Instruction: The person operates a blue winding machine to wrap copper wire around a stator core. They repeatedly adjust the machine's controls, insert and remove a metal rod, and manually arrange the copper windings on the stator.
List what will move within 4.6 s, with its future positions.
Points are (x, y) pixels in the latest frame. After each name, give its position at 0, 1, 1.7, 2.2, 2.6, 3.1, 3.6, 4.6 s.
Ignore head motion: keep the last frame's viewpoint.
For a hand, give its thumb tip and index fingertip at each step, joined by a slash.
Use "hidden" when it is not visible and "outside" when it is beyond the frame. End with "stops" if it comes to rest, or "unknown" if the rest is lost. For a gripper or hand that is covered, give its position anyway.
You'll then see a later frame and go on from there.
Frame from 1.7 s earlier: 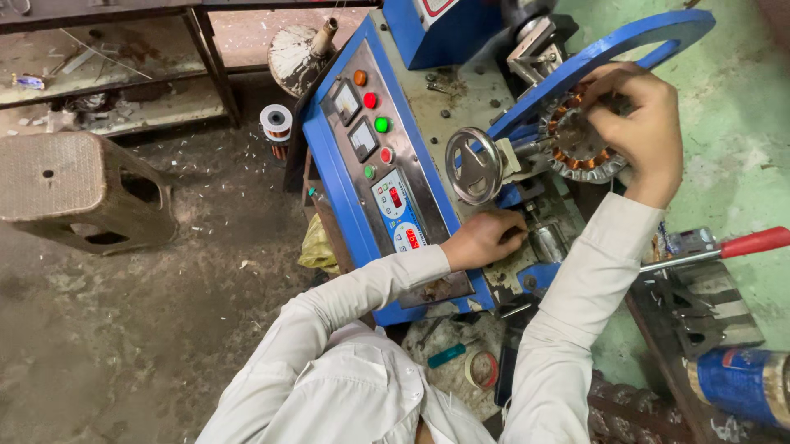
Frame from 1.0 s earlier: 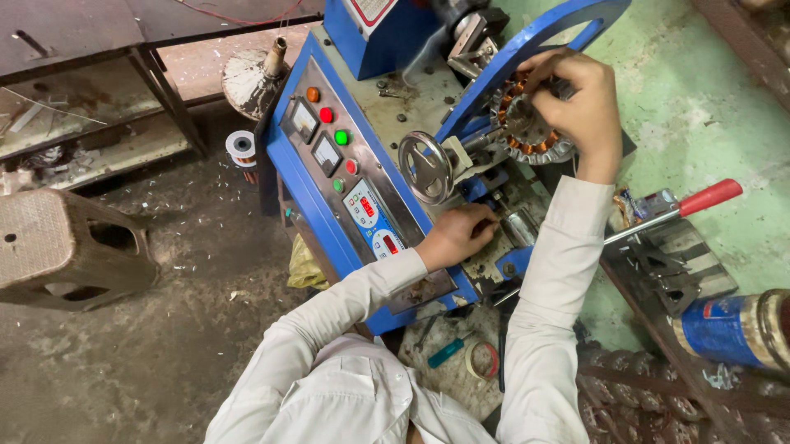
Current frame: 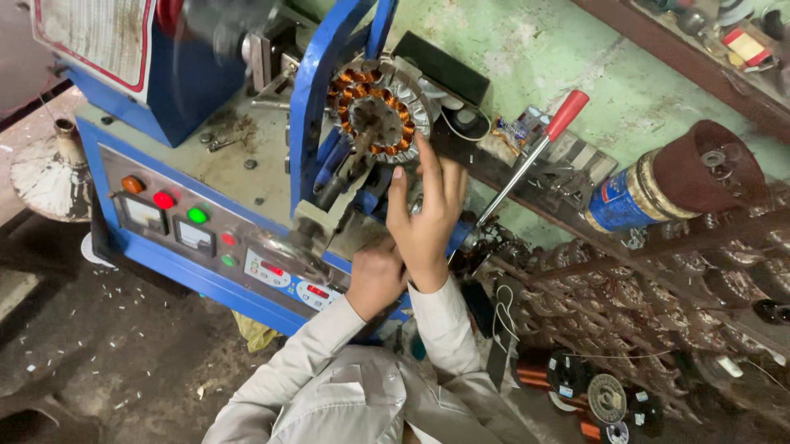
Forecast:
right hand: (400, 174)/(423, 135) (373, 183)/(417, 141) (373, 192)/(417, 139) (376, 190)/(419, 143) (370, 193)/(412, 143) (390, 186)/(408, 152) (386, 185)/(404, 151) (394, 184)/(405, 156)

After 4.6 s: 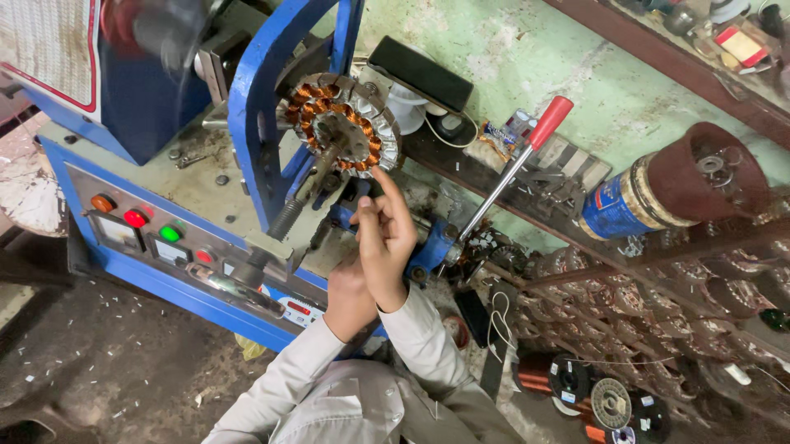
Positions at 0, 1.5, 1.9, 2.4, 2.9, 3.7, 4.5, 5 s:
right hand: (364, 200)/(375, 169) (344, 201)/(387, 152) (345, 201)/(386, 148) (357, 200)/(391, 150) (361, 202)/(390, 153) (360, 204)/(391, 154) (362, 202)/(394, 154) (365, 202)/(398, 158)

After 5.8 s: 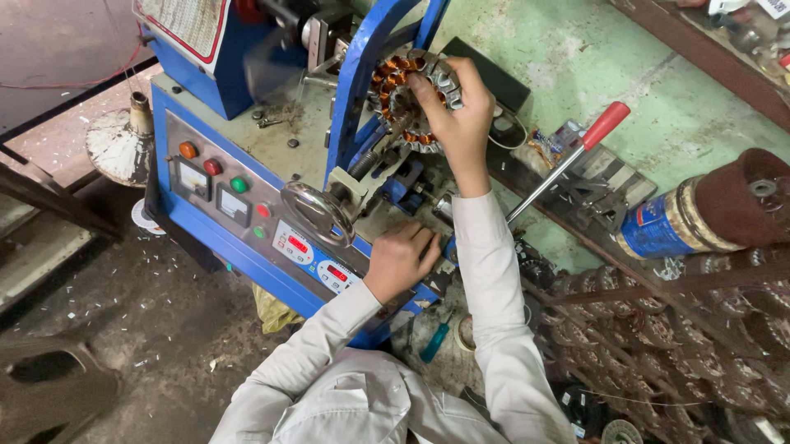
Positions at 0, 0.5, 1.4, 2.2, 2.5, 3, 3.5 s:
red-handled metal lever: (568, 162) (568, 162) (568, 162) (497, 291) (493, 290) (517, 267) (565, 200)
left hand: (437, 239)/(423, 242) (435, 233)/(433, 216) (383, 264)/(385, 241) (359, 100)/(389, 74) (346, 99)/(362, 77) (355, 93)/(366, 78) (364, 112)/(370, 99)
right hand: (415, 77)/(429, 67) (413, 76)/(430, 69) (649, 75)/(664, 80) (519, 338)/(504, 345) (501, 335)/(490, 348) (560, 278)/(542, 302) (640, 121)/(623, 165)

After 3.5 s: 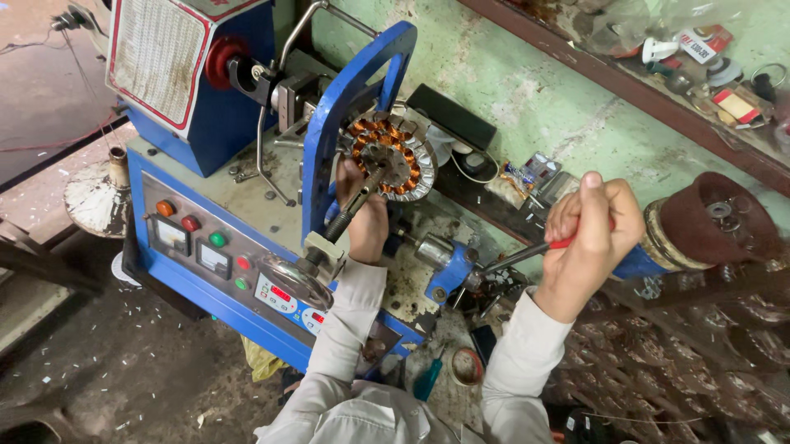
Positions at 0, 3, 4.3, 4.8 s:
red-handled metal lever: (541, 249) (509, 189) stops
left hand: (349, 167)/(354, 154) (271, 319)/(263, 296) (411, 277)/(419, 263) (411, 278)/(419, 266)
right hand: (598, 179)/(588, 218) (365, 129)/(350, 127) (397, 139)/(398, 110) (384, 134)/(381, 119)

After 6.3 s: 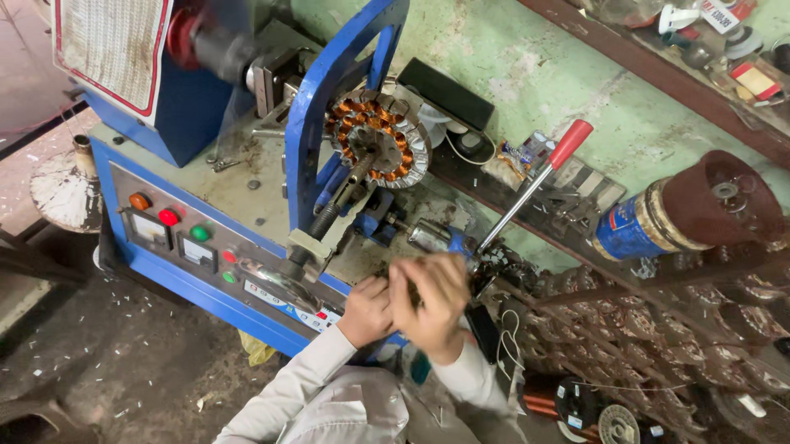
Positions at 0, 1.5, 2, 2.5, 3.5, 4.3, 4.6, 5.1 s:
stator with copper windings: (378, 138) (378, 138) (379, 136) (369, 134) (363, 132) (359, 132) (359, 132) (356, 138)
left hand: (404, 311)/(403, 293) (397, 309)/(397, 303) (396, 311)/(395, 305) (398, 306)/(395, 304) (391, 310)/(395, 301) (389, 316)/(394, 309) (387, 322)/(394, 313) (387, 322)/(398, 315)
right hand: (391, 263)/(396, 256) (383, 132)/(380, 112) (384, 126)/(390, 110) (363, 140)/(376, 111) (371, 142)/(376, 109) (393, 166)/(403, 123) (379, 162)/(374, 118) (377, 151)/(378, 119)

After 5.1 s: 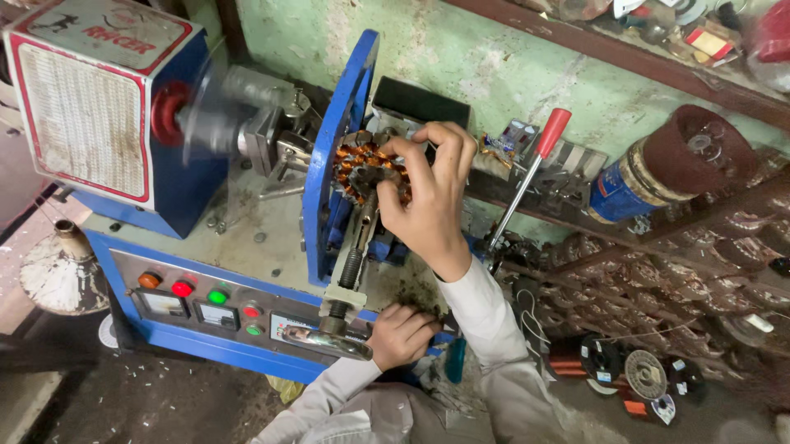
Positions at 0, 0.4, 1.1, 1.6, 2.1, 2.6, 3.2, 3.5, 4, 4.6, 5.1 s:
left hand: (428, 330)/(437, 322) (428, 330)/(436, 320) (461, 276)/(434, 226) (461, 261)/(444, 231) (472, 279)/(453, 235) (440, 248)/(438, 254) (438, 254)/(437, 259) (435, 258)/(439, 259) (413, 265)/(418, 264) (442, 269)/(439, 267) (441, 268)/(435, 271)
right hand: (393, 176)/(391, 146) (426, 202)/(445, 170) (443, 249)/(437, 217) (436, 259)/(440, 234) (438, 260)/(439, 229) (434, 270)/(445, 236) (427, 271)/(441, 231) (424, 277)/(435, 240) (437, 297)/(433, 273) (443, 290)/(442, 277) (442, 293)/(442, 280)

